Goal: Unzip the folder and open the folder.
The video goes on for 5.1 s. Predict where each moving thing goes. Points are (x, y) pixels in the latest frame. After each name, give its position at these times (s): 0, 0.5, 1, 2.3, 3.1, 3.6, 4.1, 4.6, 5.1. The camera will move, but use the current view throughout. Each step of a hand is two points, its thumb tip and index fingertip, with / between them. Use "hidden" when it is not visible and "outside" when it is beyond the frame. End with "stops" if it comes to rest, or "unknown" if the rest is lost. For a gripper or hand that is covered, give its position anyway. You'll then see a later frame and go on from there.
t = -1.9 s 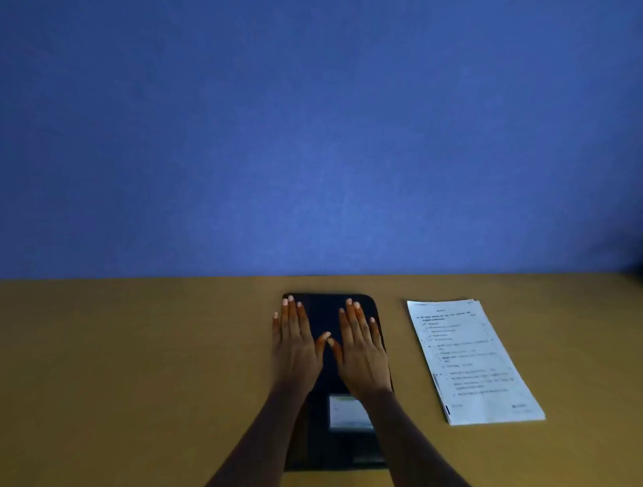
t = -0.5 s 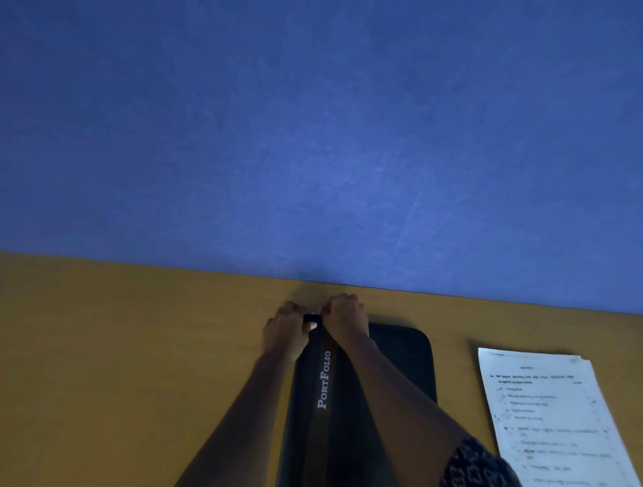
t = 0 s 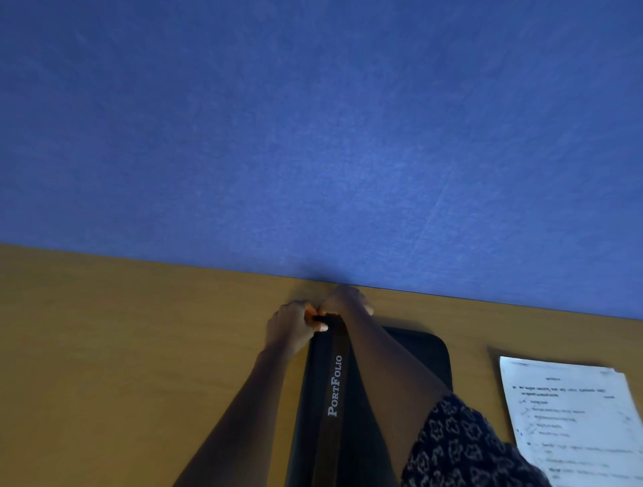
black zippered portfolio folder: (364, 427) (367, 429) (374, 436) (389, 453) (372, 455) (371, 459) (371, 462) outside outside
left hand: (326, 325)/(315, 313) (325, 328)/(317, 318) (321, 329)/(311, 319) (427, 340)/(422, 329) outside/(470, 467) outside outside/(456, 486) outside outside
right hand: (321, 315)/(336, 306) (350, 316)/(356, 314) (444, 339)/(448, 343) (461, 405)/(455, 401) outside outside outside outside outside

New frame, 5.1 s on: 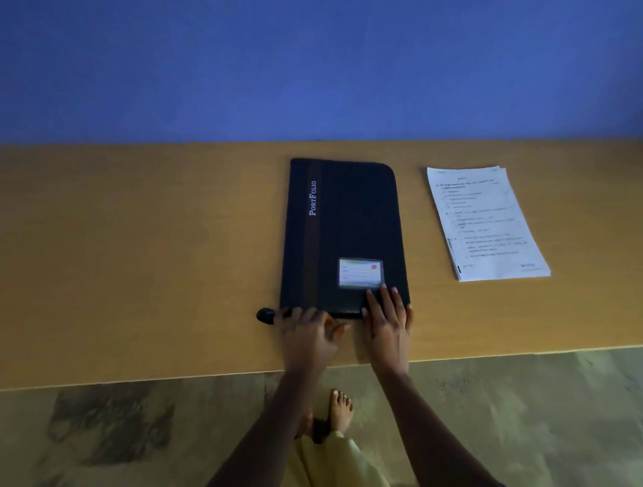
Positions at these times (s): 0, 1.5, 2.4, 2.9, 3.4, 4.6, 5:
black zippered portfolio folder: (345, 236) (342, 236) (347, 236) (345, 228) (307, 245) (281, 253) (272, 242)
left hand: (343, 331)/(324, 330) (263, 342)/(248, 333) (304, 282)/(293, 276) (301, 224)/(295, 262) (262, 191)/(260, 208) (156, 254)/(148, 254) (200, 222)/(177, 206)
right hand: (368, 308)/(372, 292) (366, 313)/(371, 289) (399, 278)/(415, 281) (402, 241)/(408, 240) (243, 236)/(240, 223) (353, 250)/(364, 233) (365, 241)/(371, 229)

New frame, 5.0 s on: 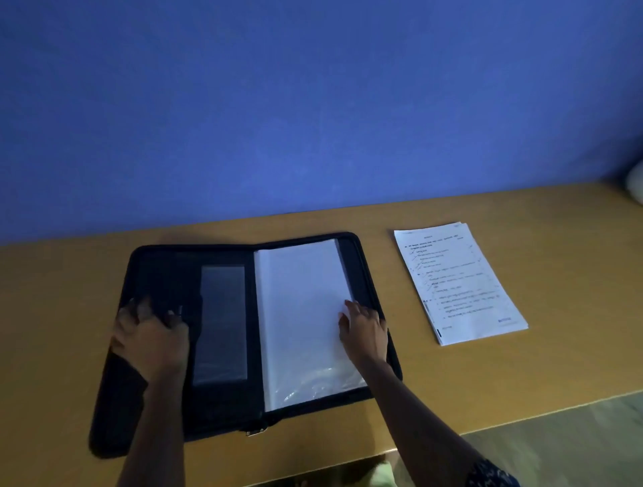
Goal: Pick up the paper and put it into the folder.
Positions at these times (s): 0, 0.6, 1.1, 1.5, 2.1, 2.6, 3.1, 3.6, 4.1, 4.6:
stack of printed white paper: (457, 281) (459, 278) (458, 282) (468, 249) (480, 213) (452, 228) (489, 246) (499, 230) (484, 243) (475, 244)
left hand: (169, 319)/(144, 305) (424, 276)/(420, 283) (430, 274)/(414, 273) (430, 244)/(431, 240) (435, 225)/(434, 219) (420, 249)/(419, 249) (409, 243)/(397, 240) (426, 226)/(429, 217) (415, 245)/(421, 239) (390, 256)/(366, 248)
right hand: (343, 315)/(348, 301) (472, 275)/(500, 273) (479, 276)/(497, 277) (499, 253)/(495, 247) (499, 233)/(493, 222) (524, 243)/(510, 234) (535, 259)/(522, 250) (546, 236)/(529, 230) (519, 258)/(509, 249) (515, 251)/(506, 255)

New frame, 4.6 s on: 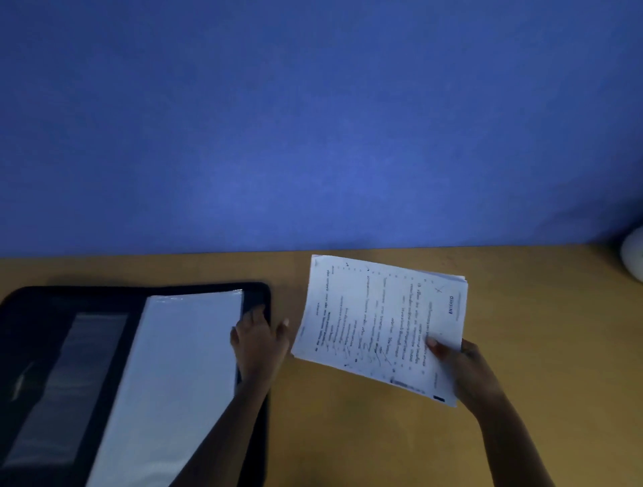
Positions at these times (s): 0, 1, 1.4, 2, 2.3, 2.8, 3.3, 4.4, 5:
black zippered portfolio folder: (123, 380) (51, 430) (31, 442) (54, 433) (54, 433) (58, 429) (59, 428) (60, 420) (53, 426)
stack of printed white paper: (385, 323) (351, 370) (314, 416) (326, 434) (329, 432) (329, 423) (321, 430) (258, 422) (224, 466)
left hand: (286, 324)/(264, 310) outside outside outside outside outside outside/(114, 485) outside/(119, 469) outside/(135, 477)
right hand: (429, 341)/(420, 342) (385, 412)/(382, 398) (342, 472)/(343, 456) outside/(360, 476) (366, 482)/(364, 468) (372, 472)/(369, 451) (365, 475)/(361, 460) (299, 466)/(298, 455) outside/(268, 486)

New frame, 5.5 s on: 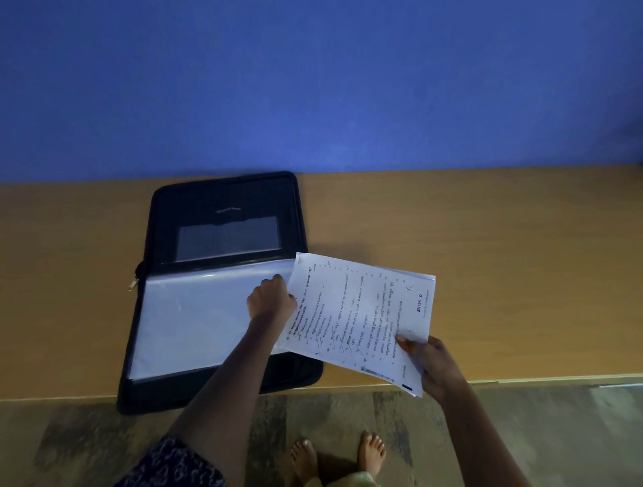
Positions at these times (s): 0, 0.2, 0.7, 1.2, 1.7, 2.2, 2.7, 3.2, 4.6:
stack of printed white paper: (360, 317) (354, 317) (348, 309) (350, 313) (346, 315) (346, 317) (350, 311) (348, 309) (240, 316)
left hand: (285, 293)/(279, 288) (281, 273)/(279, 274) (284, 257)/(284, 258) (276, 334)/(261, 322) (292, 339)/(285, 353) (342, 295)/(323, 288) (340, 267)/(307, 265) (299, 336)/(280, 343) (303, 346)/(295, 349)
right hand: (395, 340)/(392, 334) (398, 340)/(392, 334) (395, 326)/(389, 321) (390, 332)/(383, 321) (385, 332)/(381, 322) (384, 331)/(380, 326) (390, 323)/(385, 319) (391, 319)/(384, 314) (311, 305)/(304, 304)

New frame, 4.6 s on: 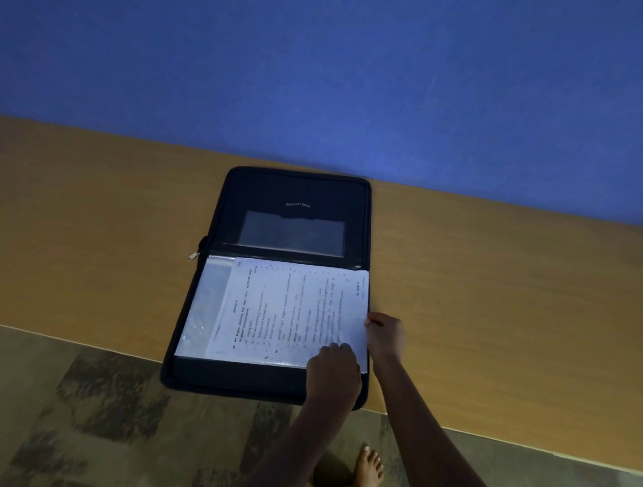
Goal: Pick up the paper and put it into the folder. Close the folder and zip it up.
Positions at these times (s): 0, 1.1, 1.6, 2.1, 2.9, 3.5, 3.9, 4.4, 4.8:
black zippered portfolio folder: (281, 271) (285, 274) (288, 265) (292, 256) (317, 246) (363, 255) stops
stack of printed white paper: (293, 314) (289, 312) (313, 293) (337, 273) (352, 258) hidden hidden hidden hidden
left hand: (356, 364)/(347, 364) (214, 245)/(186, 242) unknown
right hand: (367, 321)/(359, 317) (395, 303)/(400, 298) unknown

